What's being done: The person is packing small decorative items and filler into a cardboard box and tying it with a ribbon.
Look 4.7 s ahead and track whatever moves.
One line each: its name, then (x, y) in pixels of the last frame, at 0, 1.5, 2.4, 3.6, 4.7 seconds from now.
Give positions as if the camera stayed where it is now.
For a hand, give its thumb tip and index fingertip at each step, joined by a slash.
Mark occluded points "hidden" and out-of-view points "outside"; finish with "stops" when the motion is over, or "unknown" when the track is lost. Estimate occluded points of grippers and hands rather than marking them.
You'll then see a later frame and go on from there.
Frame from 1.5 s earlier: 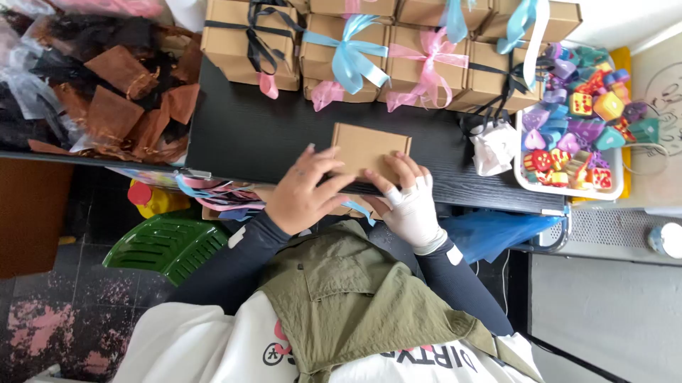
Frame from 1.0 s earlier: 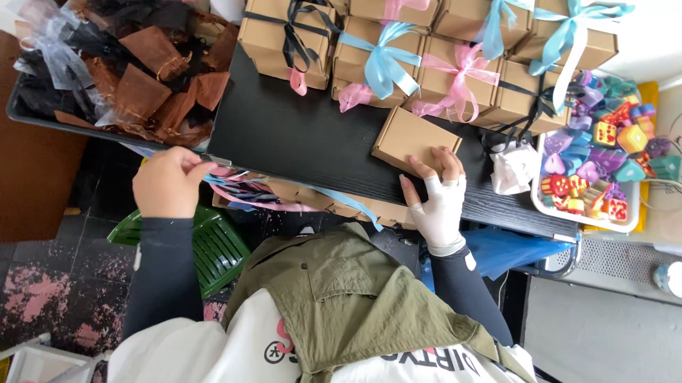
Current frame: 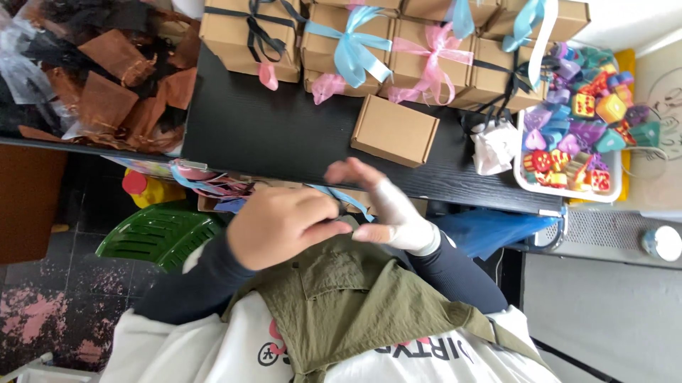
small brown cardboard box: (395, 131) (401, 127) (351, 161) (357, 165) (378, 176)
black ribbon: (347, 222) (362, 182) (384, 217) (412, 169) (389, 174)
left hand: (344, 232)/(327, 218) (319, 204)/(346, 188) (330, 155)/(343, 161) (340, 164)/(312, 106) (391, 213)/(401, 122)
right hand: (358, 237)/(349, 162) (402, 165)/(431, 103) (430, 218)/(437, 149) (446, 163)/(443, 170) (424, 159)/(401, 158)

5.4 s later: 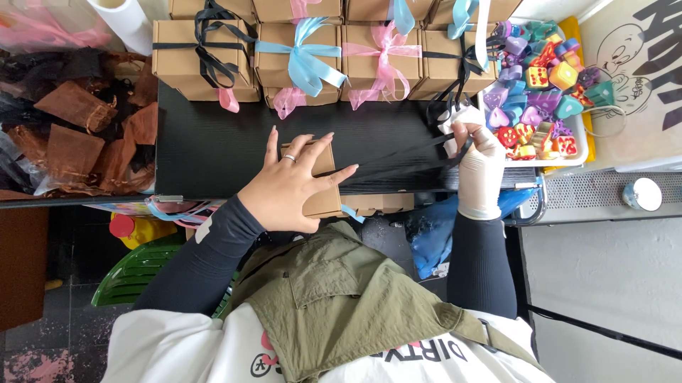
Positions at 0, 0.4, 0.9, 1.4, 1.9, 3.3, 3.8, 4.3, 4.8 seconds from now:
small brown cardboard box: (317, 179) (317, 179) (319, 176) (345, 162) (346, 173) (344, 186) (352, 182) (357, 178) (354, 176)
black ribbon: (394, 155) (410, 170) (421, 176) (298, 219) (335, 253) (340, 194) (344, 199) (352, 185) (353, 178)
left hand: (313, 224)/(358, 170) (313, 223)/(347, 164) (323, 225)/(350, 171) (371, 184)/(377, 167) (362, 172)/(381, 147) (345, 164)/(355, 131) (341, 172)/(350, 135) (346, 175)/(352, 144) (343, 172)/(350, 145)
right hand: (456, 126)/(453, 127) (497, 121)/(503, 103) (621, 179)/(577, 147) (334, 270)/(311, 250) (412, 287)/(385, 281) (351, 162)/(356, 138) (353, 158)/(366, 147) (368, 166)/(381, 161) (379, 190)/(393, 200)

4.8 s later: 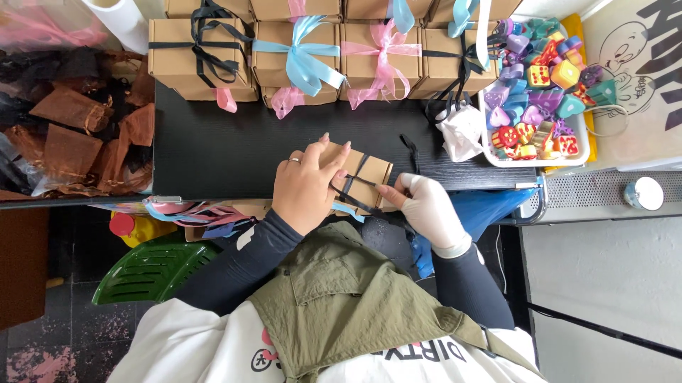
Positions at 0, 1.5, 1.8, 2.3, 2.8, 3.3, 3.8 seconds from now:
small brown cardboard box: (355, 177) (428, 147) (415, 152) (342, 186) (328, 182) (341, 177) (338, 173)
black ribbon: (354, 179) (394, 161) (389, 160) (349, 194) (335, 186) (348, 174) (355, 171)
left hand: (343, 172)/(350, 145) (345, 228)/(358, 232) (352, 225)/(365, 231) (287, 168)/(323, 166) (318, 180)/(301, 153) (336, 177)/(304, 132) (375, 226)/(369, 187)
right hand: (380, 190)/(394, 200) (428, 189)/(400, 172) (421, 183)/(396, 185) (382, 196)/(373, 199) (362, 191)/(379, 197) (380, 149)/(372, 166) (383, 152)/(372, 164)

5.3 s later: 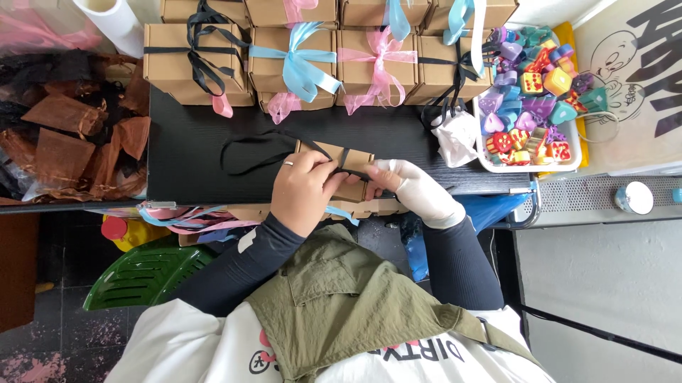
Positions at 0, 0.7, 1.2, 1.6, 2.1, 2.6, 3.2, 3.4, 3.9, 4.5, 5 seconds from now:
black ribbon: (336, 168) (346, 165) (344, 156) (345, 153) (350, 181) (340, 173) (337, 173) (337, 173) (340, 176) (337, 179) (336, 181)
left hand: (341, 175)/(333, 166) (338, 171)/(340, 134) (336, 163)/(337, 133) (339, 159)/(339, 130) (358, 169)/(351, 143) (337, 203)/(359, 136) (323, 188)/(303, 176) (334, 190)/(304, 180) (316, 193)/(305, 176) (306, 191)/(308, 189) (314, 221)/(311, 221)
right hand: (375, 168)/(360, 183) (423, 125)/(427, 118) (344, 194)/(346, 177) (341, 185)/(346, 177) (479, 282)/(457, 277) (358, 213)/(364, 211) (347, 177)/(362, 172) (346, 177)/(367, 174) (359, 168)/(365, 163) (368, 184)/(350, 174) (373, 185)/(342, 176)

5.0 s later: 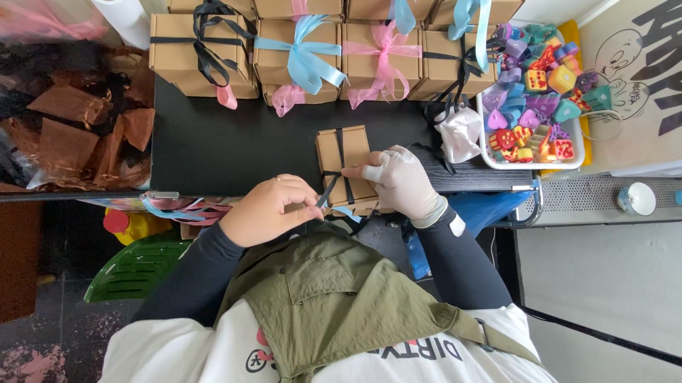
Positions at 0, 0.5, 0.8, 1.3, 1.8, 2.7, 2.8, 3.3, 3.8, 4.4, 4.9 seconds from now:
small brown cardboard box: (345, 166) (343, 167) (345, 168) (346, 168) (349, 168) (346, 172) (342, 171) (339, 172) (339, 181) (342, 178) (342, 170)
black ribbon: (339, 174) (337, 175) (337, 175) (342, 175) (345, 172) (357, 178) (355, 190) (343, 182) (344, 188) (349, 183) (344, 179)
left hand: (317, 215)/(314, 215) (307, 224)/(286, 229) (303, 217)/(310, 220) (325, 189)/(355, 183) (340, 177)/(350, 170) (352, 190)/(360, 150) (351, 186)/(351, 128) (334, 174)/(351, 174) (343, 184)/(353, 182) (338, 186)/(327, 167) (298, 183)/(281, 174)
right hand: (376, 179)/(345, 170) (374, 181)/(342, 171) (375, 187)/(344, 172) (374, 184)/(346, 173) (368, 183)/(356, 174) (376, 152)/(371, 162) (350, 176)/(350, 178) (359, 206)/(371, 207) (355, 183)/(373, 181) (371, 174)/(374, 178) (383, 172)/(384, 175)

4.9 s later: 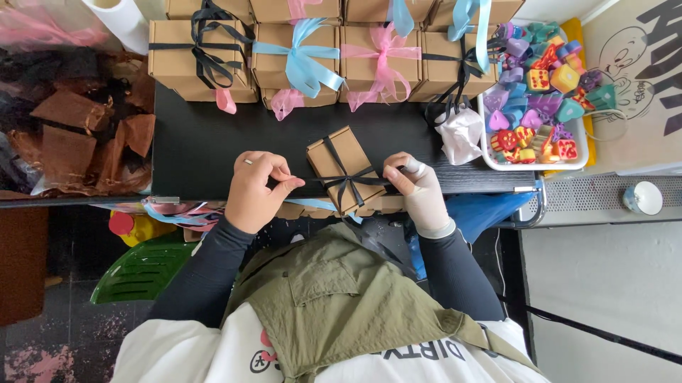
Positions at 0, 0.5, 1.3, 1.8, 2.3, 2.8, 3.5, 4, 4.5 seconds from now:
left hand: (301, 183)/(284, 175) (303, 182)/(288, 173) (306, 183)/(292, 174) (310, 183)/(295, 173) (308, 184)/(294, 173) (310, 186)/(296, 174) (305, 184)/(293, 172) (315, 196)/(297, 163) (359, 206)/(314, 130)
right hand: (386, 172)/(387, 175) (376, 174)/(393, 169) (386, 206)/(390, 189) (385, 173)/(391, 178) (385, 176)/(386, 170) (388, 164)/(387, 166) (418, 149)/(415, 151) (411, 152)/(414, 144) (411, 155)/(413, 141)

